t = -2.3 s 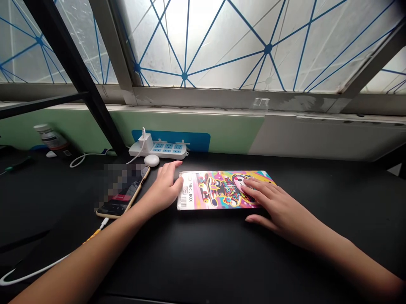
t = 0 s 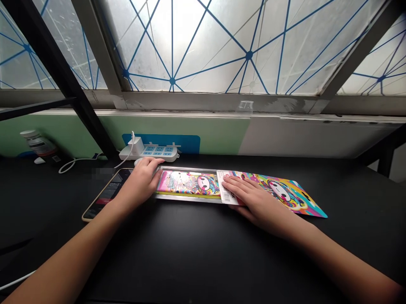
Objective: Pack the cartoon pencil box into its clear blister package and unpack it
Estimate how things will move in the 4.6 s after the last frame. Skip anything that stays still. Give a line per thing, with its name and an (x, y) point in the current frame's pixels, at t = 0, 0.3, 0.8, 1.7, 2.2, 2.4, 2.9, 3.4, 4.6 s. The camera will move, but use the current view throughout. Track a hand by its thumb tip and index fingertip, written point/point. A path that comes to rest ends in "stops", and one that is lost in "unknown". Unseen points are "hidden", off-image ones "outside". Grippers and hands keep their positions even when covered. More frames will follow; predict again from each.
colorful cartoon backing card: (270, 193) (270, 193) (280, 194) (212, 222) (208, 217) stops
cartoon pencil box: (192, 183) (200, 182) (200, 182) (200, 182) (200, 182) (200, 182) (200, 183) (200, 183) (211, 236)
left hand: (163, 171)/(166, 163) (207, 200)/(206, 177) (197, 191)/(198, 176) (199, 188)/(203, 175) (201, 194)/(202, 177) (201, 194)/(202, 177) (201, 194)/(201, 177) (191, 183)/(190, 170) (173, 250)/(197, 242)
right hand: (235, 201)/(220, 184) (233, 201)/(219, 184) (246, 195)/(228, 184) (168, 242)/(169, 229) (167, 267)/(171, 259) (167, 266)/(175, 260) (211, 183)/(213, 175) (213, 194)/(218, 175) (262, 260)/(242, 240)

